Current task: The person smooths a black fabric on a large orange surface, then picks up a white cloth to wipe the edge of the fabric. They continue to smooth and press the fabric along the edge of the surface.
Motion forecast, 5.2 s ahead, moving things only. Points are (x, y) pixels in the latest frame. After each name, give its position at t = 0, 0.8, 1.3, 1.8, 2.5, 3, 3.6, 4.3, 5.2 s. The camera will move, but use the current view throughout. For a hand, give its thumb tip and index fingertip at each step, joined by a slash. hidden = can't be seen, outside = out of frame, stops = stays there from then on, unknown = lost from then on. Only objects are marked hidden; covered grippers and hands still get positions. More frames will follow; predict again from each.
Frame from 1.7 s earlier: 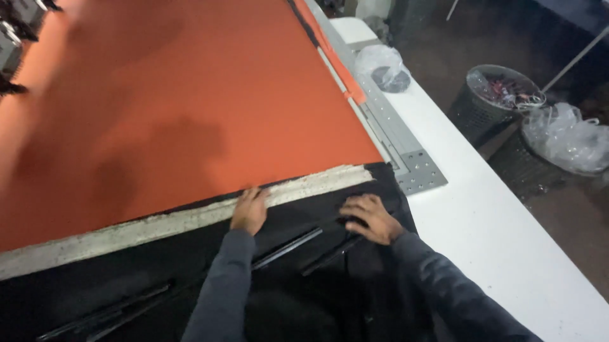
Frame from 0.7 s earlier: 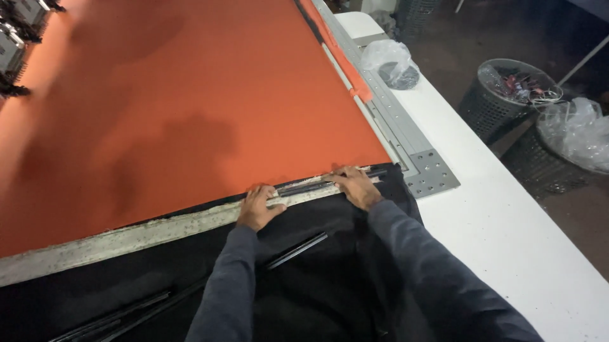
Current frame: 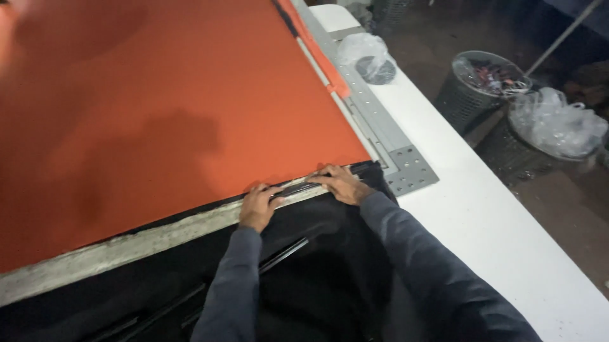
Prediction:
long black clamp strip: (309, 186) (318, 183) (318, 183) (317, 187) (321, 188) (323, 190) (324, 183) stops
long black clamp strip: (261, 269) (261, 269) (261, 269) (261, 269) (261, 269) (261, 269) (261, 269) (278, 245) (219, 218)
left hand: (283, 198)/(283, 189) (301, 166)/(282, 156) (302, 170)/(282, 157) (297, 172)/(280, 160) (300, 168)/(278, 158) (300, 170)/(278, 160) (208, 231)/(197, 208) (199, 280)/(207, 253) (215, 297)/(227, 275)
right hand: (321, 186)/(307, 179) (328, 179)/(320, 180) (327, 180)/(320, 178) (339, 75)/(340, 103) (308, 153)/(315, 156) (307, 169)/(320, 152) (315, 164)/(318, 149) (268, 261)/(262, 249) (205, 226)/(201, 219)

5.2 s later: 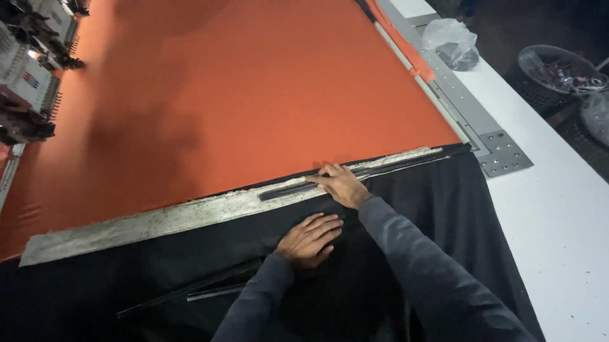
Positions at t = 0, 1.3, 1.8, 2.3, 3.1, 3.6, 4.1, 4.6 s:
long black clamp strip: (190, 287) (190, 287) (190, 287) (190, 287) (190, 287) (190, 287) (190, 287) (201, 278)
left hand: (334, 249)/(342, 232) (298, 170)/(283, 153) (301, 171)/(285, 150) (300, 168)/(284, 149) (294, 159)/(276, 150) (284, 170)/(277, 158) (144, 234)/(136, 216) (85, 262)/(69, 244)
right hand: (317, 187)/(310, 181) (305, 172)/(305, 169) (314, 140)/(311, 157) (354, 72)/(341, 111) (303, 148)/(305, 156) (286, 188)/(293, 174) (299, 182)/(302, 162) (165, 302)/(167, 287)

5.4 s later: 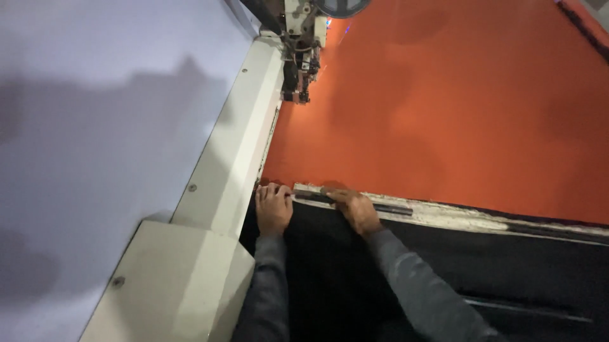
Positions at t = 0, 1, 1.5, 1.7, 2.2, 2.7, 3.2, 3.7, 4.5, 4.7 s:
long black clamp strip: (352, 202) (327, 196) (326, 198) (312, 197) (322, 202) (314, 203) stops
long black clamp strip: (523, 309) (523, 309) (523, 309) (523, 309) (523, 309) (514, 308) (511, 271) (460, 216) (448, 219) (448, 215)
left hand: (288, 199)/(289, 196) (305, 169)/(291, 158) (301, 169)/(285, 154) (300, 170)/(284, 156) (305, 174)/(287, 157) (307, 171)/(283, 160) (456, 263)/(447, 232) (410, 215)/(406, 211) (416, 185)/(405, 176) (432, 191)/(406, 173)
right hand: (332, 203)/(324, 195) (297, 194)/(295, 195) (298, 189)/(302, 188) (334, 110)/(335, 131) (329, 161)/(324, 179) (471, 294)/(464, 279) (479, 265)/(476, 250) (439, 216)/(433, 205) (435, 220)/(427, 215) (435, 218)/(427, 211)

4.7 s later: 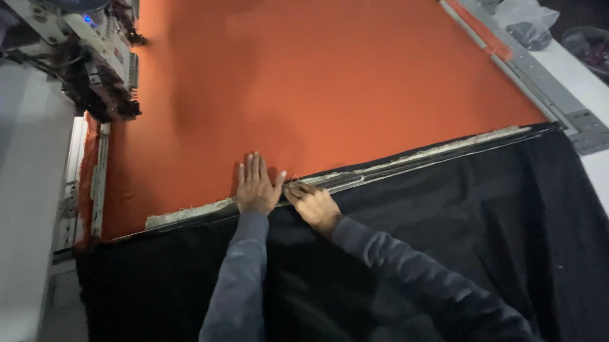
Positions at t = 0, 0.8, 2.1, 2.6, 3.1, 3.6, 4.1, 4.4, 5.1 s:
long black clamp strip: (303, 191) (300, 196) (284, 194) stops
left hand: (286, 172)/(262, 160) (282, 176)/(258, 160) (345, 169)/(341, 161) (383, 174)/(371, 168) (381, 172)/(368, 167) (379, 159)/(368, 160) (396, 153)/(371, 138) (392, 151)/(367, 135) (382, 152)/(361, 136)
right hand: (292, 199)/(285, 195) (314, 79)/(304, 101) (363, 161)/(365, 144) (400, 170)/(404, 163) (401, 171)/(403, 164) (403, 170)/(399, 166) (410, 169)/(407, 169) (426, 108)/(427, 107) (388, 139)/(388, 141)

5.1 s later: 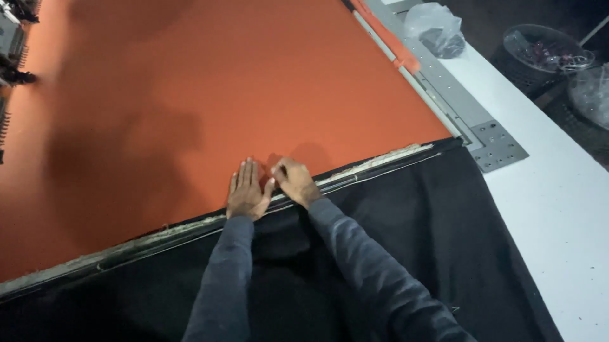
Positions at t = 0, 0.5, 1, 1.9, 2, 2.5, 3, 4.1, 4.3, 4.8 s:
long black clamp strip: (400, 161) (400, 161) (407, 155) (400, 156) (400, 152) (402, 156) (397, 147) (407, 154) (403, 155) (400, 164)
long black clamp strip: (300, 195) (318, 184) stops
left hand: (273, 180)/(254, 164) (313, 162)/(299, 146) (404, 159)/(387, 152) (402, 153)/(388, 152) (400, 154)/(388, 150) (395, 153)/(386, 151) (386, 151)/(379, 151) (384, 142)/(360, 124) (386, 144)/(361, 125) (381, 144)/(356, 126)
right hand: (271, 168)/(277, 169) (399, 153)/(402, 137) (410, 157)/(413, 148) (404, 152)/(407, 149) (404, 152)/(408, 149) (408, 148)/(405, 143) (405, 142)/(404, 144) (417, 150)/(415, 148) (419, 108)/(420, 107) (403, 108)/(400, 133)

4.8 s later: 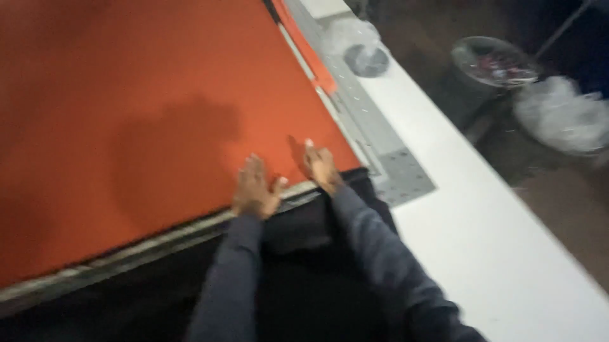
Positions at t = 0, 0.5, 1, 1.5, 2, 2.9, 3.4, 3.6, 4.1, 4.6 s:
long black clamp strip: (306, 196) (299, 191) (299, 191) (299, 191) (299, 191) (297, 188) (297, 186) (296, 182) (297, 186) (298, 188)
left hand: (281, 176)/(255, 155) (274, 178)/(247, 163) (240, 185)/(210, 167) (235, 196)/(223, 177) (278, 189)/(266, 179) (298, 191)/(289, 182) (301, 183)/(288, 178) (299, 181)/(287, 179) (301, 188)/(291, 180) (305, 217)/(299, 214)
right hand: (303, 136)/(302, 163) (287, 171)/(295, 154) (281, 177)/(294, 150) (276, 176)/(289, 149) (277, 177)/(277, 160) (302, 188)/(307, 180) (300, 182)/(308, 177) (298, 180)/(307, 176) (303, 182)/(307, 176) (307, 185)/(302, 179)

